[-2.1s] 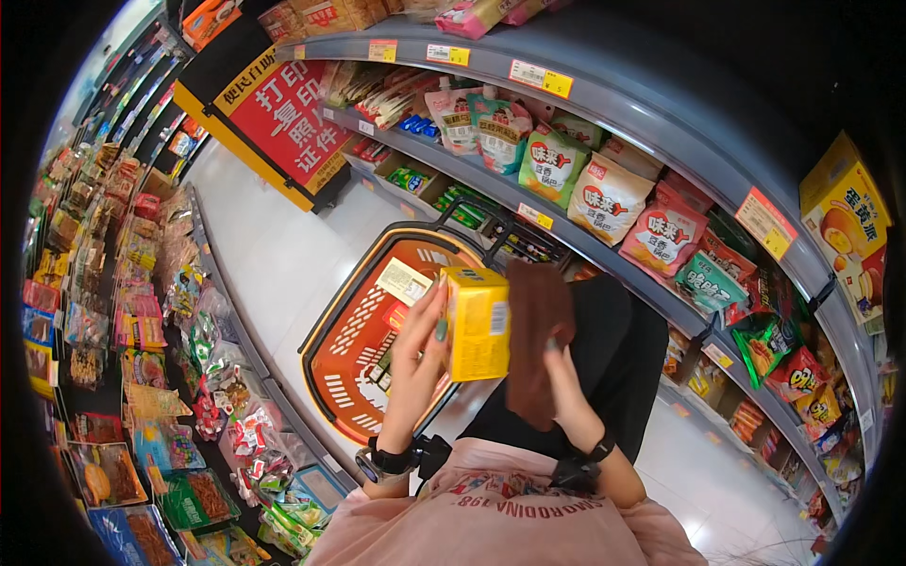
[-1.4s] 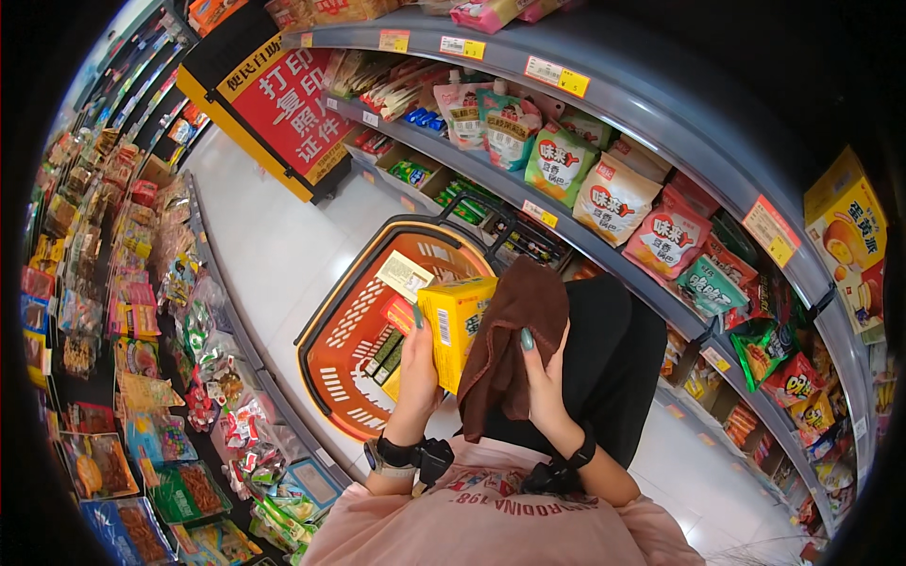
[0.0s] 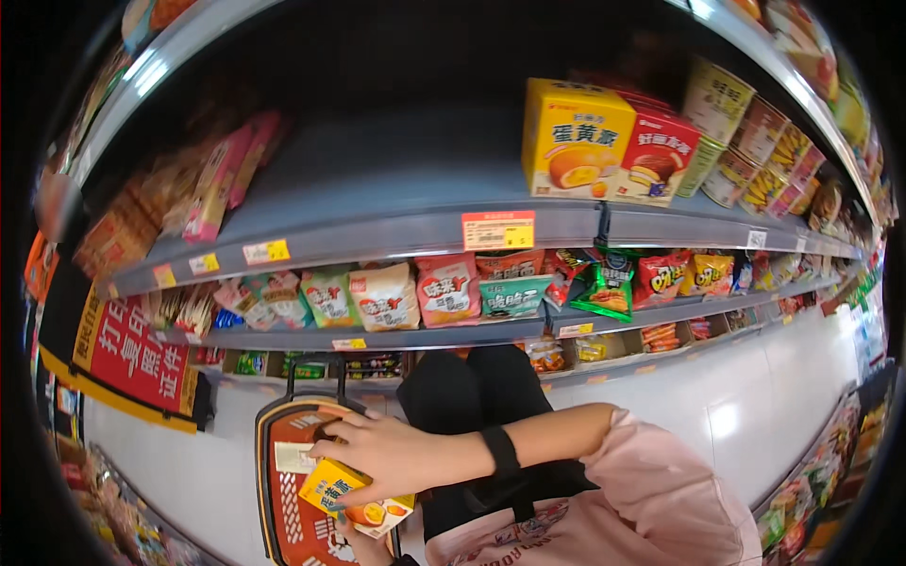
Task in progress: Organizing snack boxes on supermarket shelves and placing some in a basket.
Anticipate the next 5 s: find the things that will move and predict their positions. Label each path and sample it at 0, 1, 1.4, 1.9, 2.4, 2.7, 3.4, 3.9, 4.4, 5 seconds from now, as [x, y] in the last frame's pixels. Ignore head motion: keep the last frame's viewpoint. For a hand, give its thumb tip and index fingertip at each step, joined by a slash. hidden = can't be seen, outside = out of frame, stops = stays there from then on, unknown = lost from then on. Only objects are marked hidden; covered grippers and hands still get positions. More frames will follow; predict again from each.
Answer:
brown cloth: hidden [349, 473] [356, 466] [364, 464] [365, 461] [367, 462] [440, 445] [461, 422] [449, 433] [356, 481]
yellow custard pie box: [357, 498] [484, 106] [496, 109] [520, 103] [526, 98] [530, 95] [541, 101] stops
yellow custard pie box: [339, 543] [339, 543] [339, 543] [339, 543] [339, 543] [339, 543] [339, 543] [339, 543] [329, 533] [216, 554]
left hand: [315, 510]/[327, 478] [310, 499]/[323, 471] [318, 490]/[330, 465] [340, 492]/[348, 475] [339, 491]/[347, 471] [340, 488]/[344, 469] [407, 512]/[380, 441] [365, 523]/[342, 510] [356, 522]/[333, 516] [330, 504]/[312, 483]
right hand: [342, 504]/[313, 447] [492, 92]/[472, 60] [492, 81]/[473, 62] [536, 77]/[525, 63] [546, 85]/[511, 70] [552, 84]/[519, 72] [442, 446]/[429, 405] [496, 417]/[471, 414] [465, 415]/[438, 412] [372, 514]/[357, 439]

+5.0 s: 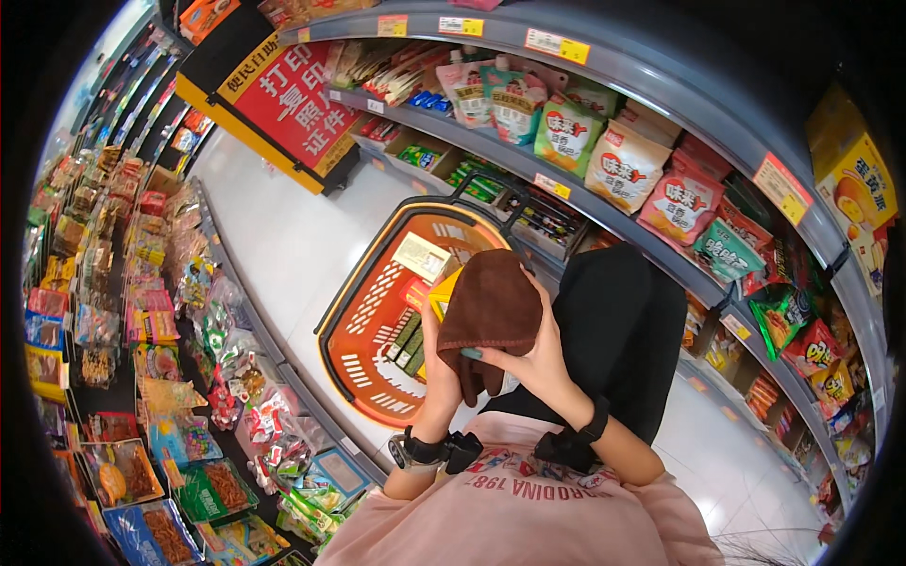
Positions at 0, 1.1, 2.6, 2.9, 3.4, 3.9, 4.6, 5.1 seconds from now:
brown cloth: [490, 311] [550, 312] [522, 322] [556, 342] [528, 363] [518, 335] [517, 328] [523, 326]
yellow custard pie box: [444, 296] [501, 289] [509, 317] [510, 298] [578, 267] [790, 65] [778, 63] [811, 100]
left hand: [445, 319]/[438, 287] [527, 329]/[442, 277] [455, 333]/[477, 298] [479, 334]/[499, 304] [474, 323]/[495, 283] [485, 326]/[491, 278] [493, 325]/[494, 280] [501, 324]/[503, 280]
right hand: [479, 353]/[522, 274] [534, 335]/[561, 285] [524, 314]/[536, 278] [589, 291]/[595, 218] [594, 273]/[566, 177] [813, 86]/[776, 14] [776, 50]/[746, 16] [805, 63]/[805, 75]

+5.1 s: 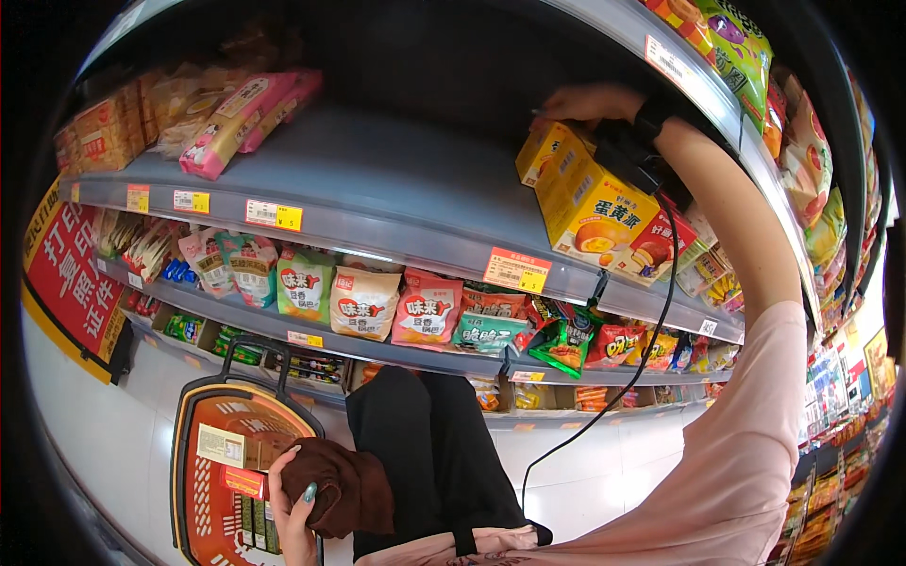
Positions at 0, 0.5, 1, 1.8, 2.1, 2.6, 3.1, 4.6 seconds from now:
brown cloth: [337, 488] [338, 490] [336, 495] [375, 456] [371, 453] [373, 465] [367, 458] [367, 419]
yellow custard pie box: [541, 153] [551, 153] [567, 145] stops
yellow custard pie box: [285, 539] [285, 539] [285, 539] [285, 539] [291, 529] [278, 526] [260, 520] [345, 480]
left hand: [318, 497]/[297, 454] [315, 500]/[297, 456] [318, 507]/[292, 461] [252, 491]/[241, 487] [300, 538]/[290, 514] [300, 547]/[302, 512] [276, 554]/[230, 498] [326, 490]/[322, 456]
right hand: [534, 120]/[534, 130] [551, 118]/[548, 117] [538, 257]/[504, 209] [419, 409]/[381, 412] [414, 414]/[381, 411] [407, 411]/[369, 423] [406, 422]/[362, 434] [386, 427]/[365, 413]

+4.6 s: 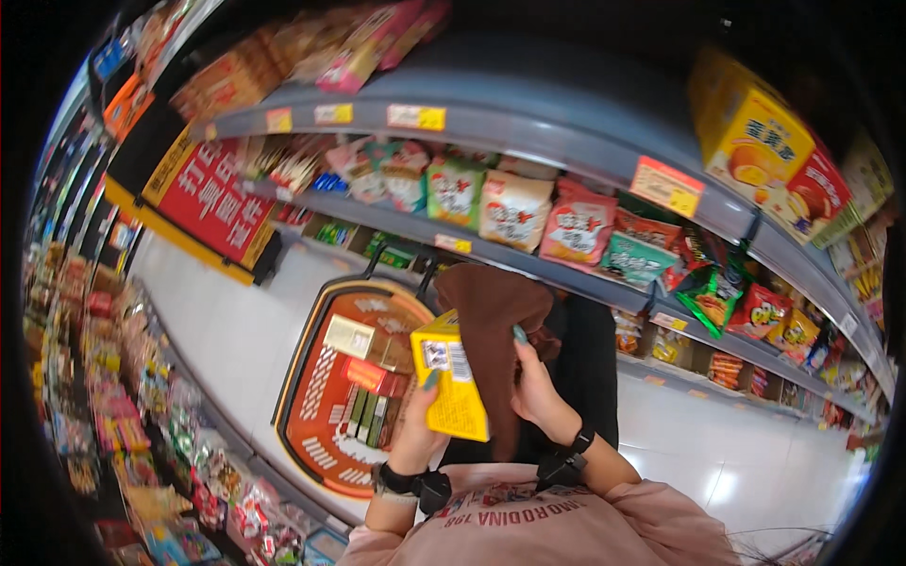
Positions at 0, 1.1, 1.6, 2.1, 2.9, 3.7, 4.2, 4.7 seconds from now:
brown cloth: [495, 325] [470, 315] [496, 394] [429, 352] [425, 362] stops
yellow custard pie box: [450, 376] [431, 370] [432, 394] [498, 119] [606, 31] [673, 49] [686, 57] [698, 57]
left hand: [432, 386]/[441, 355] [398, 367]/[419, 343] [412, 386]/[421, 348] [380, 374]/[402, 343] [390, 385]/[396, 346] [394, 383]/[403, 347] [391, 385]/[401, 352] [403, 379]/[408, 350]
right hand: [512, 336]/[496, 320] [482, 344]/[479, 318] [441, 390]/[426, 331] [517, 150]/[483, 71] [603, 26]/[568, 24] [664, 31]/[671, 37] [692, 52]/[697, 48] [667, 17]/[666, 18]

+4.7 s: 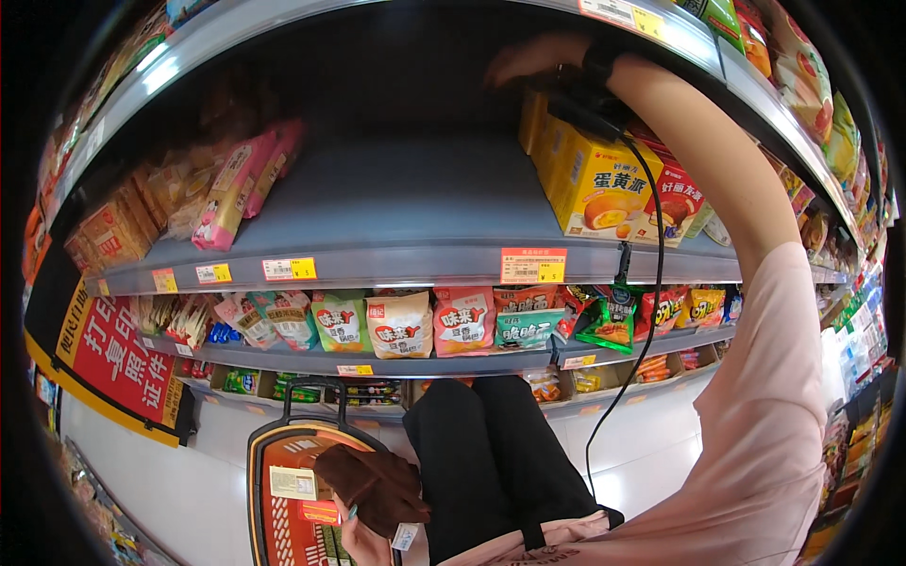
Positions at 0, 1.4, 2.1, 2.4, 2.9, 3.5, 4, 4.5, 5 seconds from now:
brown cloth: [371, 487] [460, 431] [441, 436] [439, 426] [454, 428] [445, 441] [453, 421] [469, 437] [469, 446]
green and cream matcha pie box: [293, 483] [293, 482] [408, 503] [370, 486] [411, 493] [385, 498] [416, 475] [343, 311] [477, 167]
left hand: [356, 511]/[346, 483] [315, 496]/[254, 475] [450, 548]/[323, 515] [412, 522]/[309, 476] [434, 517]/[354, 479] [434, 539]/[328, 477] [443, 504]/[370, 467] [337, 337]/[301, 299] [473, 168]/[427, 119]
right hand: [490, 86]/[489, 86] [502, 426]/[471, 433] [440, 438]/[417, 423] [457, 461]/[436, 446] [454, 462]/[436, 446] [420, 469]/[401, 450] [440, 444]/[422, 427] [467, 440]/[448, 424] [471, 450]/[451, 436]

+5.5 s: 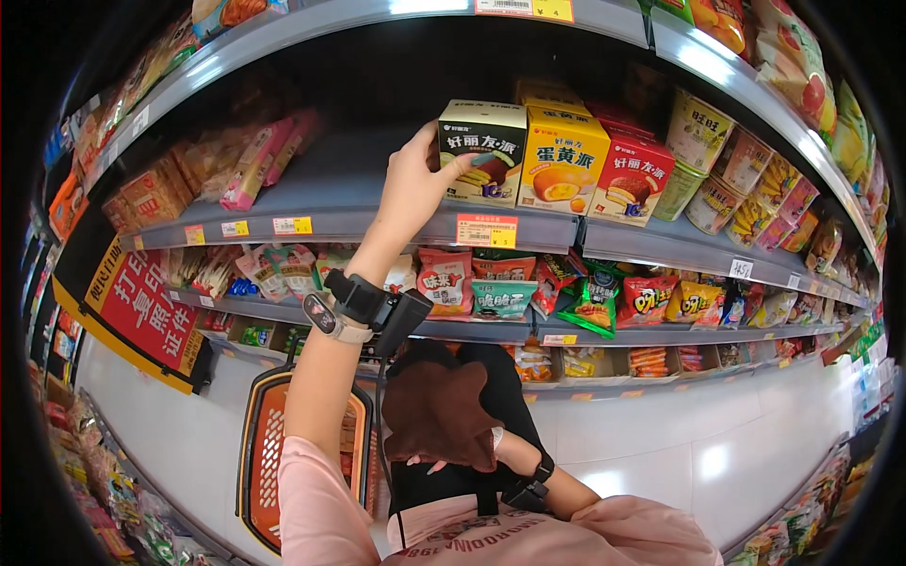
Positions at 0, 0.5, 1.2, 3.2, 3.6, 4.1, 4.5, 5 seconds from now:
brown cloth: [442, 412] [453, 411] [474, 400] hidden hidden hidden hidden hidden
green and cream matcha pie box: hidden hidden [317, 427] [387, 424] [360, 413] [411, 427] [316, 230] [417, 130]
left hand: [476, 157]/[458, 126] [429, 163]/[391, 127] [332, 435]/[286, 414] [398, 446]/[341, 376] [371, 447]/[364, 417] [392, 443]/[380, 389] [327, 278]/[294, 225] [423, 137]/[375, 105]
right hand: [442, 416]/[429, 402] [456, 414]/[443, 403] [472, 416]/[460, 409] unknown

